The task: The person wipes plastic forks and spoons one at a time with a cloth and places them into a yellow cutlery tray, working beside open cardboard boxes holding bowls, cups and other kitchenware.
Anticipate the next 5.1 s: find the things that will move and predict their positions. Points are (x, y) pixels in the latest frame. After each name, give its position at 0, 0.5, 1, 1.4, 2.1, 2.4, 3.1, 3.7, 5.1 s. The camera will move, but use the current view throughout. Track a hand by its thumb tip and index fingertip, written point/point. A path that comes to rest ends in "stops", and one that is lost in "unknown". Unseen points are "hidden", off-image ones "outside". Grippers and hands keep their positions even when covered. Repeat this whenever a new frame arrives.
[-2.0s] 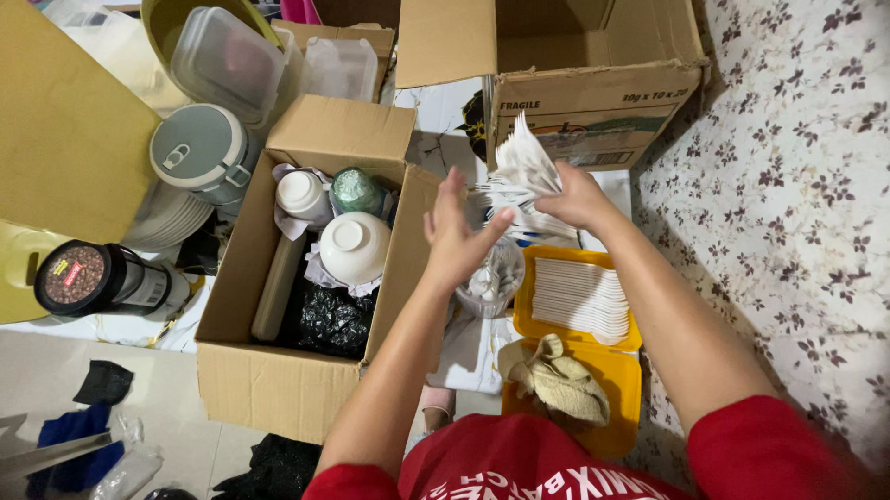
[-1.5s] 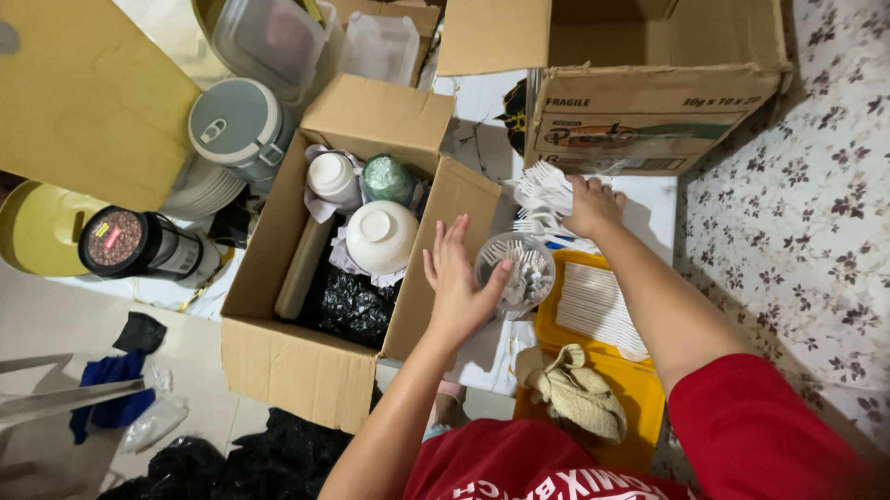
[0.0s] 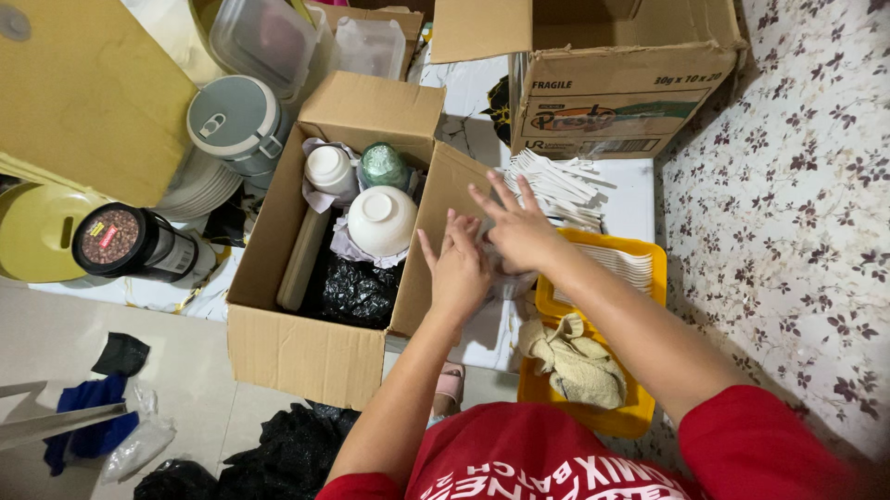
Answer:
clear plastic tub: (506, 258) (508, 254) (531, 247) (521, 240) (512, 219) (512, 219) (504, 214) (492, 233) (510, 249)
bunch of white plastic forks: hidden (503, 246) (518, 225) (534, 208) (593, 119) (564, 136) (527, 173) hidden hidden
left hand: (479, 251)/(464, 221) (477, 251)/(465, 221) (530, 266)/(507, 195) (521, 256)/(488, 201) (591, 152)/(587, 126) (554, 191)/(543, 152) (474, 221)/(470, 196) (457, 231)/(448, 211) (512, 216)/(496, 220)
right hand: (516, 259)/(508, 253) (505, 266)/(504, 249) (523, 247)/(516, 228) (548, 209)/(538, 185) (564, 128)/(563, 121) (556, 158)/(569, 131) (531, 188)/(537, 149) (480, 237)/(481, 229) (528, 219)/(519, 203)

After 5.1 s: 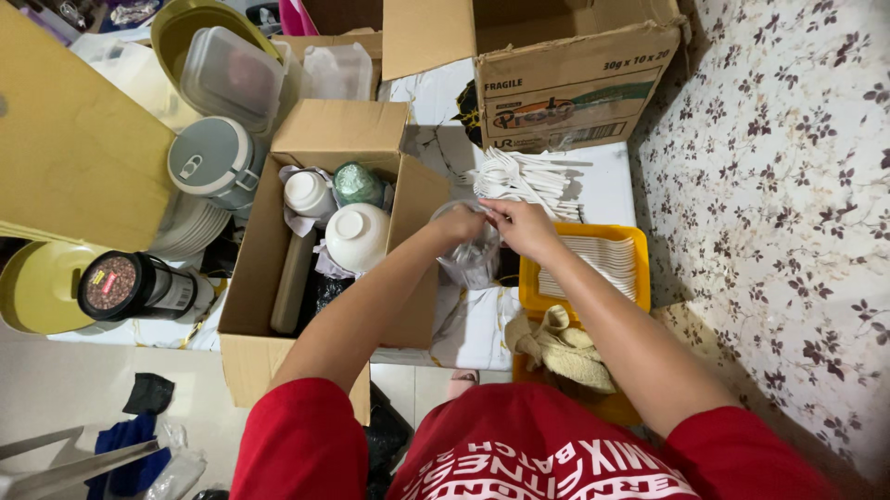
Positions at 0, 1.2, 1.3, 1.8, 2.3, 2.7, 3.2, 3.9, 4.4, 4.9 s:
clear plastic tub: (469, 247) (464, 264) (464, 266) (464, 255) (470, 246) (470, 246) (467, 236) (471, 257) (496, 281) (518, 283)
bunch of white plastic cutlery: hidden hidden hidden (453, 243) (473, 174) (506, 173) (503, 175) hidden hidden hidden
left hand: (483, 213)/(469, 219) (473, 271)/(481, 266) (465, 272)/(475, 268) (432, 247)/(454, 246) (463, 201)/(485, 181) (481, 160)/(480, 135) (452, 221)/(448, 203) (441, 247)/(422, 218) (481, 270)/(487, 248) (506, 277)/(511, 254)
right hand: (489, 215)/(478, 200) (482, 225)/(472, 216) (483, 224)/(472, 216) (504, 211)/(489, 199) (485, 204)/(503, 94) (541, 180)/(531, 165) (519, 228)/(520, 167) (463, 239)/(459, 241) (511, 280)/(513, 279) (519, 300)/(507, 285)

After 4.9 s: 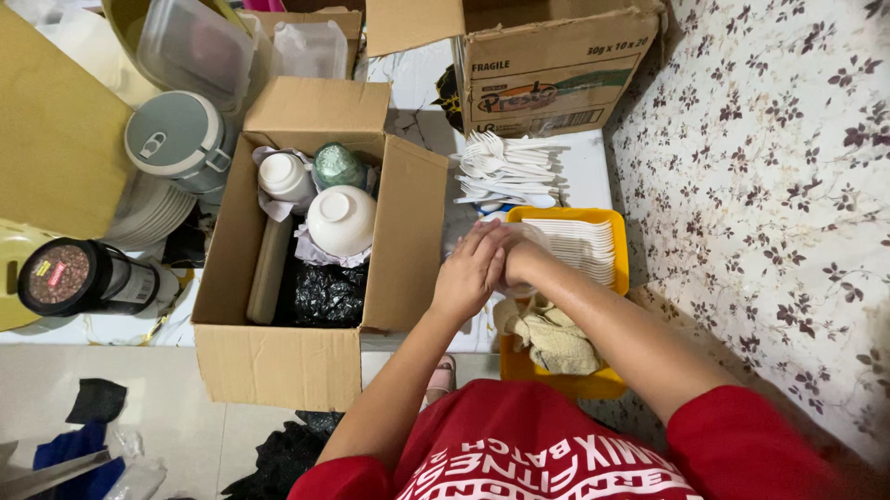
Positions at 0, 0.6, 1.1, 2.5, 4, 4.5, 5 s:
clear plastic tub: (515, 260) (504, 251) (474, 234) (466, 221) (609, 143) stops
pale yellow cloth: (552, 336) (552, 336) (552, 336) (552, 336) (552, 336) (564, 329) (567, 317)
bunch of white plastic spoons: hidden (502, 223) (503, 122) (500, 152) stops
left hand: (501, 255)/(505, 232) (489, 242)/(493, 221) (450, 215)/(444, 195) (492, 250)/(432, 187) (501, 254)/(493, 236) (483, 215)/(481, 223) (477, 210)/(478, 214)
right hand: (507, 282)/(494, 268) (511, 250)/(512, 243) (556, 162)/(522, 113) (520, 178)/(522, 132) (565, 312)/(577, 292) (554, 342)/(563, 324) (560, 322)/(571, 311)

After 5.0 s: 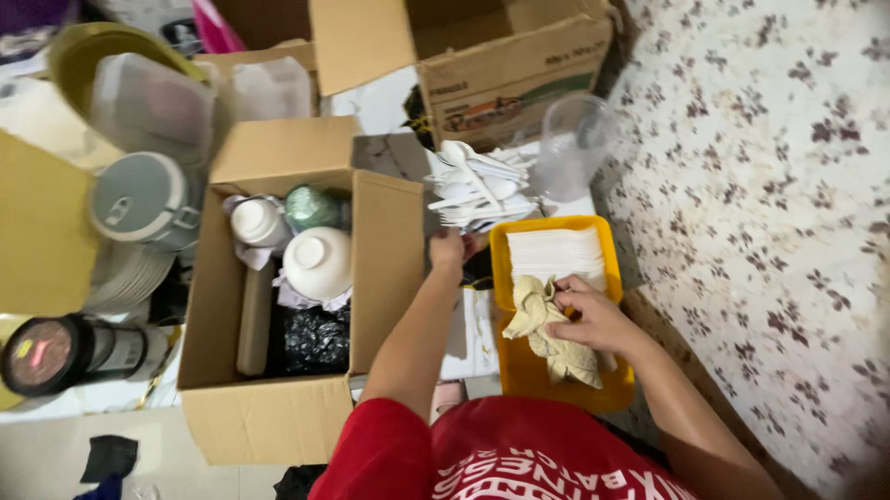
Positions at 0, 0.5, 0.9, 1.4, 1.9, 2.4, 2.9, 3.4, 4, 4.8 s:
pale yellow cloth: (553, 331) (544, 316) (535, 256) (462, 320) (431, 308) (400, 320) (448, 321) (548, 313) (667, 343) (681, 344)
white plastic fork: hidden (455, 227) (456, 262) (412, 281) (383, 274) (361, 261) (366, 235) (463, 247) (567, 259) (587, 273)
left hand: (456, 226)/(458, 229) (444, 214)/(443, 225) (422, 244)/(419, 246) (390, 285)/(382, 283) (362, 288)/(355, 282) (333, 264)/(328, 259) (370, 256)/(388, 261) (513, 304)/(508, 305) (557, 273)/(551, 266) (574, 288)/(574, 285)
right hand: (550, 332)/(560, 319) (539, 310)/(532, 297) (547, 254)/(539, 211) (427, 292)/(427, 295) (408, 293)/(404, 287) (379, 307)/(375, 296) (435, 289)/(442, 294) (542, 280)/(546, 270) (678, 305)/(679, 297) (681, 311)/(679, 296)

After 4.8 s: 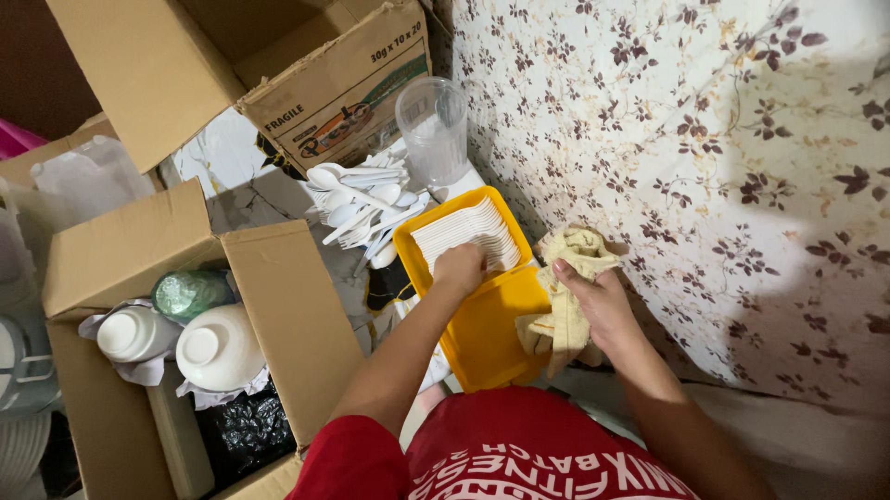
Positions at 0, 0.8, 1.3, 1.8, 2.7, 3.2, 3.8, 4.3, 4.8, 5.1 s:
pale yellow cloth: (572, 294) (518, 281) (495, 292) (456, 295) (434, 361) (441, 328) (464, 305) (451, 328) (446, 341) (457, 328)
pair of white plastic forks: hidden hidden (367, 246) (404, 305) (369, 308) (388, 295) (395, 332) (420, 323) (428, 309) (430, 314)
left hand: (480, 272)/(480, 270) (399, 242)/(390, 245) (353, 243)/(352, 252) (367, 274)/(359, 279) (384, 313)/(402, 300) (387, 321)/(401, 324) (387, 356)/(398, 361) (424, 337)/(429, 359) (433, 323)/(441, 344) (430, 331)/(435, 339)
right hand: (560, 265)/(557, 250) (498, 257)/(495, 248) (471, 268)/(467, 259) (477, 260)/(436, 260) (413, 319)/(406, 327) (438, 317)/(432, 304) (463, 287)/(458, 266) (427, 304)/(434, 296) (431, 305)/(436, 293) (434, 285)/(441, 270)

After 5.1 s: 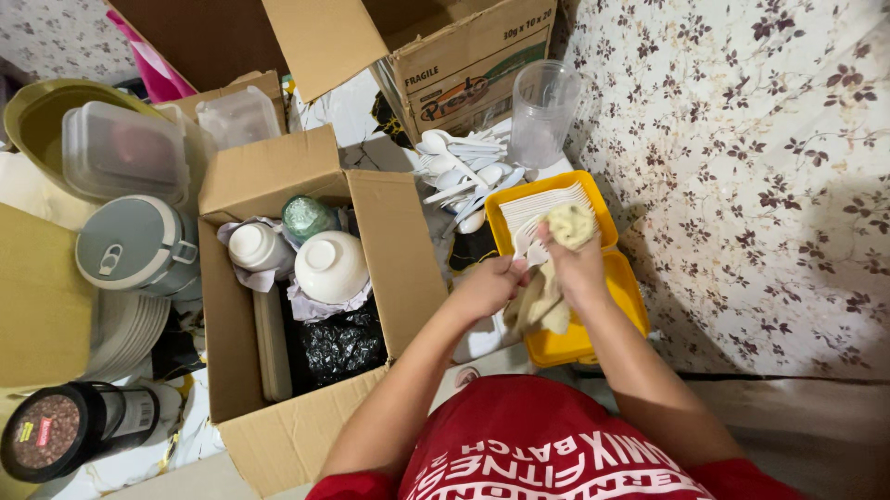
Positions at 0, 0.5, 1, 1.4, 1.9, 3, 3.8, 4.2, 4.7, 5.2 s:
pale yellow cloth: (553, 269) (542, 276) (531, 294) (531, 303) (533, 301) (625, 288) (622, 283) stops
pair of white plastic forks: (526, 256) (520, 256) (495, 225) (480, 239) (438, 214) (574, 237) (585, 235) (585, 227) (578, 243) (572, 233)
left hand: (525, 270)/(524, 282) (524, 267)/(522, 286) (495, 237)/(510, 237) (479, 233)/(506, 226) (452, 215)/(467, 217) (565, 245)/(560, 240) (565, 246)/(563, 244) (566, 244)/(562, 236) (563, 249)/(560, 244) (568, 231)/(568, 212)
right hand: (541, 224)/(548, 214) (534, 233)/(535, 232) (515, 262)/(514, 242) (516, 269)/(516, 258) (525, 267)/(518, 270) (656, 241)/(644, 241) (651, 239)/(643, 237) (650, 241)/(638, 239) stops

